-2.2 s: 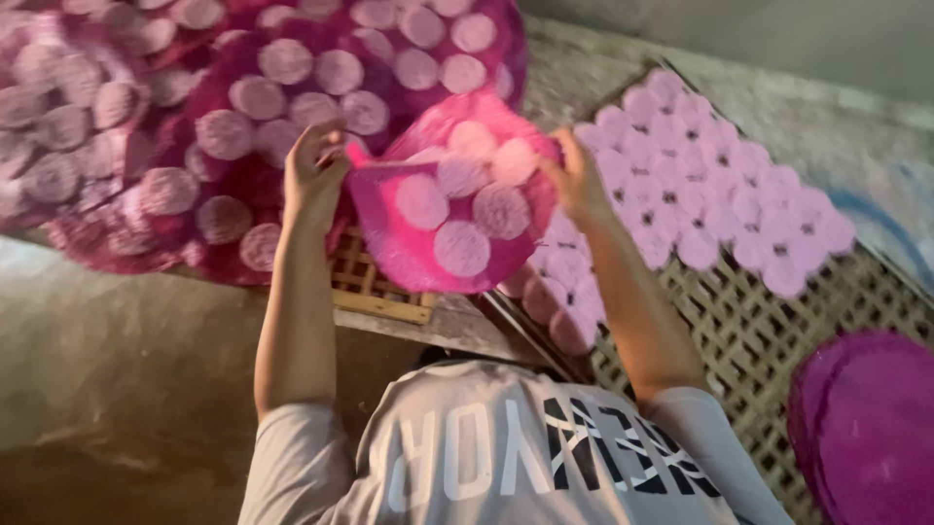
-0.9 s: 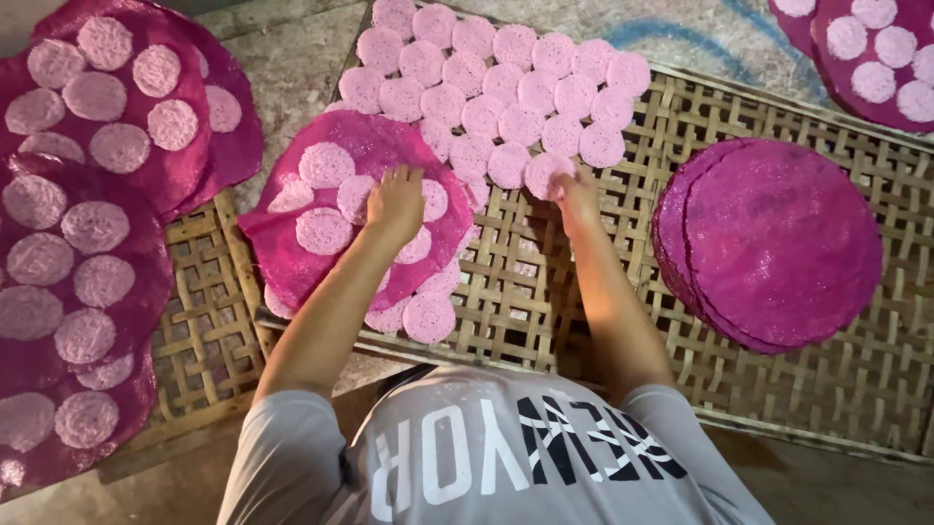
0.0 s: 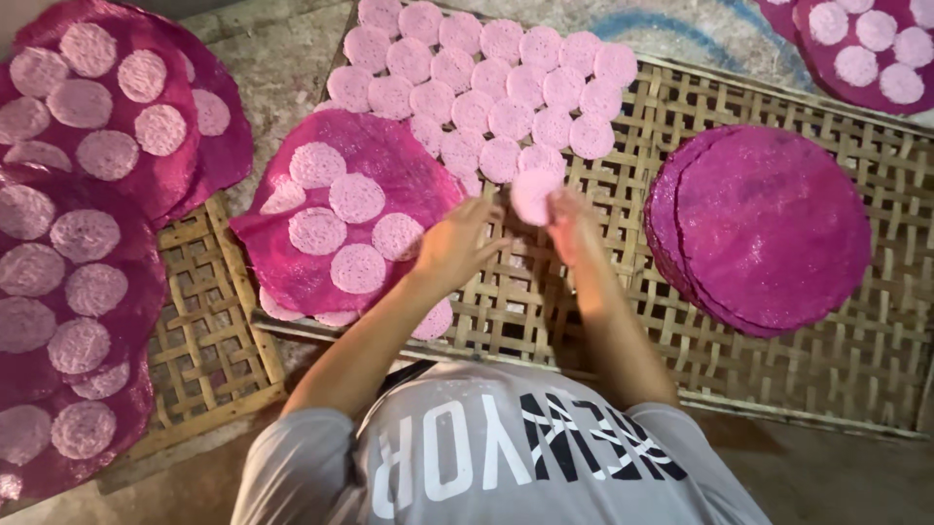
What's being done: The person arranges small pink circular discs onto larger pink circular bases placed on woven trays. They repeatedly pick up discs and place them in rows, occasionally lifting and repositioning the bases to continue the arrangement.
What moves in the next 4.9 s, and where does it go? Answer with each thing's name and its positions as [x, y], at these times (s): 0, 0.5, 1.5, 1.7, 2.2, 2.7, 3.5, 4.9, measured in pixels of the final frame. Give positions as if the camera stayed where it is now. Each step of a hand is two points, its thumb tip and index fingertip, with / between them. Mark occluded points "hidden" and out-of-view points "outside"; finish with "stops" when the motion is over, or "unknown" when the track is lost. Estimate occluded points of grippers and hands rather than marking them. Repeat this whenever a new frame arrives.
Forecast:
small pink disc: [536, 195] [582, 176] [595, 170] stops
small pink disc: [397, 236] [397, 236] [413, 260] [469, 211] [508, 198] [515, 189] stops
small pink disc: [356, 197] [356, 197] [356, 197] [356, 197] [399, 223] [506, 238] [492, 232] [507, 221]
small pink disc: [317, 165] [317, 165] [317, 165] [317, 165] [317, 165] [317, 165] [325, 189] [497, 264]
small pink disc: [358, 268] [368, 267] [371, 302] [371, 302] [371, 302] [371, 302] [371, 302] [435, 293]
left hand: [505, 243]/[494, 218] [383, 315]/[377, 280] [382, 260]/[377, 238] [381, 233]/[368, 206] [392, 223]/[386, 209] [485, 229]/[484, 215] [344, 196]/[314, 182] [445, 303]/[443, 282]
right hand: [551, 195]/[550, 184] [590, 179]/[606, 157] [425, 268]/[425, 261] [495, 191]/[477, 192] [510, 204]/[523, 187] [514, 233]/[507, 227] [467, 240]/[477, 219] [494, 280]/[469, 292]

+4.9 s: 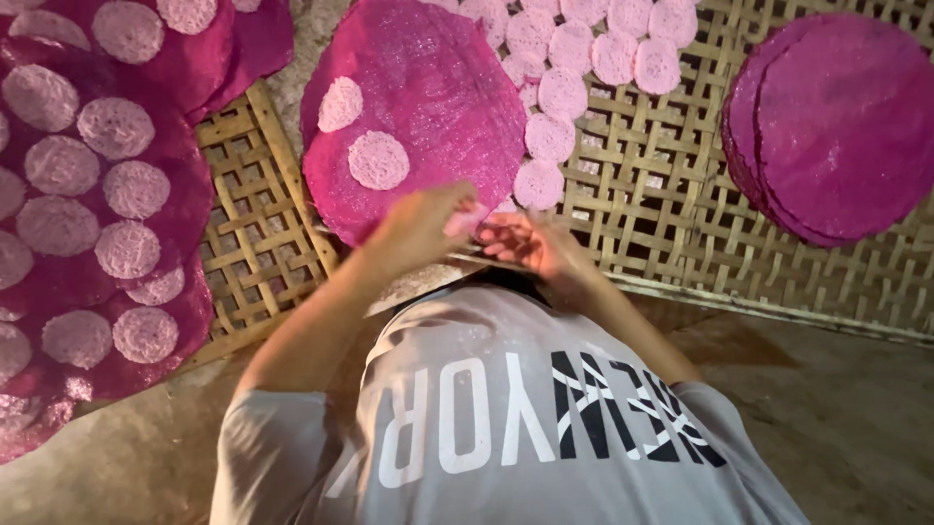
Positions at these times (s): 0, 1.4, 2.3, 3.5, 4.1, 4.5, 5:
round magenta sheet: [413, 120] [413, 120] [413, 120] [401, 138] [757, 98] [812, 164] [812, 164]
round magenta sheet: [124, 32] [124, 32] [124, 32] [124, 32] [124, 32] [124, 32] [113, 194]
small pink disc: [464, 219] [517, 253] stops
small pink disc: [340, 104] [581, 129] [595, 138] stops
small pink disc: [378, 160] [378, 160] [528, 156] [643, 159] stops
left hand: [474, 230]/[472, 207] [498, 144]/[495, 99] [535, 183]/[521, 152] [487, 186]/[480, 170] [380, 210]/[372, 195] [335, 198]/[320, 180] [245, 230]/[227, 217]
right hand: [526, 206]/[498, 218] [579, 140]/[580, 126] [557, 149]/[526, 160] [499, 119]/[513, 108] [913, 90]/[901, 98] [897, 133]/[915, 111] [675, 73]/[688, 45]

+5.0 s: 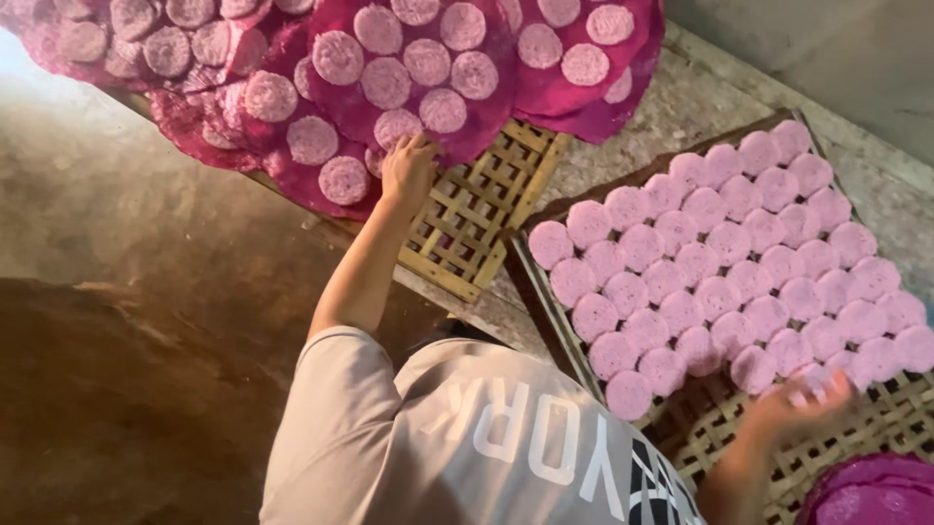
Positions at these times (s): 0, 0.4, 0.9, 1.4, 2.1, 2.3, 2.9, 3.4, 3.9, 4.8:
round magenta sheet: [416, 73] [416, 94] [428, 100] [568, 119] [591, 206] stops
small pink disc: [463, 25] [463, 25] [463, 25] [463, 25] [463, 25] [664, 202] [710, 349] [750, 354] [733, 332] [733, 332]
small pink disc: [473, 74] [473, 74] [473, 74] [473, 74] [473, 74] [473, 74] [636, 245] [660, 258] [695, 374] [706, 377]
small pink disc: [442, 109] [442, 109] [442, 109] [442, 109] [442, 109] [442, 109] hidden hidden [601, 259] [657, 364]
left hand: [439, 167]/[441, 149] [364, 114]/[340, 83] [350, 102]/[353, 72] [481, 66]/[504, 23] [621, 205]/[630, 181] [631, 205]/[639, 190] [612, 243]/[628, 218] [629, 261]/[633, 251] [567, 248]/[596, 237] [618, 350]/[630, 342]
right hand: [805, 372]/[831, 364] [536, 205]/[531, 190] [491, 137]/[499, 144] [688, 147]/[680, 129] [618, 340]/[618, 334] [628, 327]/[624, 315] [667, 360]/[670, 351] [672, 347]/[696, 346] [673, 380]/[679, 373] [619, 370]/[621, 360]

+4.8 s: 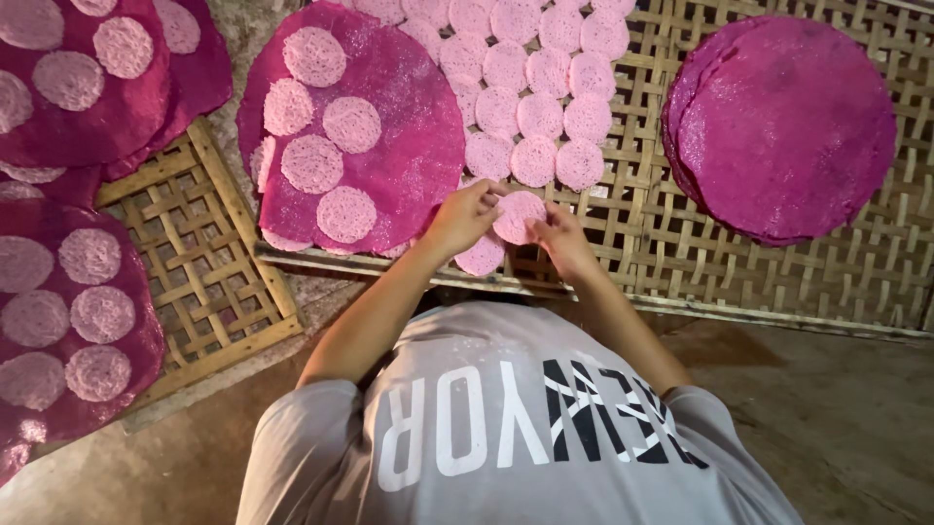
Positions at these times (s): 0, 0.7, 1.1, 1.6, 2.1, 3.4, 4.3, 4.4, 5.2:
round magenta sheet: [352, 128] [352, 128] [352, 128] [352, 128] [352, 128] [352, 128] [352, 128] [352, 128] [280, 152]
small pink disc: [518, 217] [515, 215] [514, 199] [513, 178] stops
small pink disc: [352, 124] [361, 125] [477, 189] [516, 249] [517, 203] hidden hidden hidden hidden
small pink disc: [346, 214] [346, 214] [346, 214] [356, 207] [503, 237] hidden hidden hidden hidden
small pink disc: [311, 163] [311, 163] [311, 163] [311, 163] [311, 163] [335, 177] [497, 263] [488, 282] [488, 282]
left hand: [505, 210]/[507, 191] [359, 123]/[329, 91] [487, 192]/[474, 177] [344, 205]/[340, 176] [504, 250]/[500, 216] [354, 184]/[341, 173] [480, 208]/[466, 174] [440, 173]/[411, 134] [372, 133]/[369, 123]
right hand: [526, 216]/[521, 205] [535, 219]/[544, 191] [535, 179]/[503, 181] [519, 253]/[527, 227] [541, 226]/[510, 227] [451, 225]/[446, 207] [531, 253]/[543, 229] [539, 248]/[552, 225] [602, 215]/[603, 199]

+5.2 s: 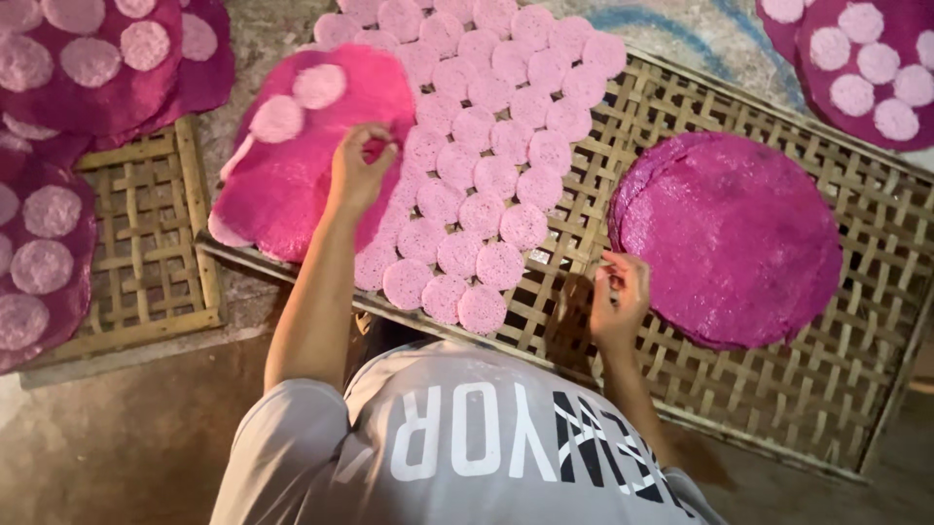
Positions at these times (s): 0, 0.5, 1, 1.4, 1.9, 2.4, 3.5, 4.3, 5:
round magenta sheet: [314, 153] [482, 230] [482, 230] [482, 230] [482, 230] [482, 230] [482, 230] [658, 193] [736, 227]
small pink disc: [320, 86] [504, 156] [643, 101] [674, 86] [672, 66] stops
small pink disc: [277, 118] [455, 163] [487, 172] [533, 160] [630, 112] [702, 97] [699, 75] stops
small pink disc: [236, 157] [236, 157] [236, 157] [236, 157] [236, 157] [424, 190] [728, 103] [727, 82] [727, 82]
left hand: [403, 154]/[402, 145] [475, 189]/[459, 164] [481, 166]/[476, 158] [521, 160]/[517, 151] [602, 152]/[596, 118] [432, 186]/[427, 169] [520, 194]/[520, 173] [529, 191]/[532, 168] [483, 188]/[487, 164]
right hand: [602, 269]/[605, 255] [513, 184]/[515, 170] [669, 100]/[659, 94] [676, 89]/[688, 78] [626, 130]/[625, 113] [705, 104]/[715, 93] [726, 106]/[749, 87] [771, 195]/[775, 196] [778, 266]/[817, 260]

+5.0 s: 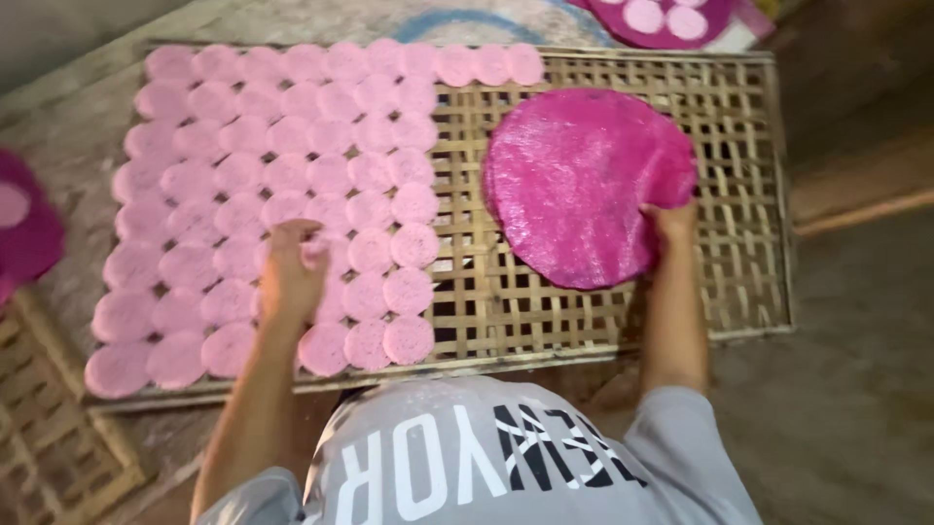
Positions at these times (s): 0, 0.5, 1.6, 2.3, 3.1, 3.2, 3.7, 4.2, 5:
round magenta sheet: [591, 187] [611, 249] stops
round magenta sheets with discs: [23, 219] [23, 219] [23, 219] [130, 176] [146, 159] [149, 159] [353, 263] [341, 285] [341, 285]
large woven bamboo tray: [445, 211] [445, 211] [445, 211] [445, 211] [445, 211] [445, 211] [445, 211] [466, 264] [423, 298]
left hand: [323, 252]/[316, 229] [105, 315]/[65, 312] [1, 291]/[2, 288] [46, 284]/outside [48, 265]/[16, 263] [20, 253]/outside [203, 308]/[189, 282] [124, 315]/[159, 318] outside/[85, 414]
right hand: [641, 205]/[671, 187] [638, 226]/[689, 215] [24, 136]/[36, 116] [160, 111]/[165, 106] [140, 78]/[139, 71] [147, 77]/[145, 71] [408, 240]/[408, 241] [554, 326]/[569, 320] [537, 314]/[558, 307]

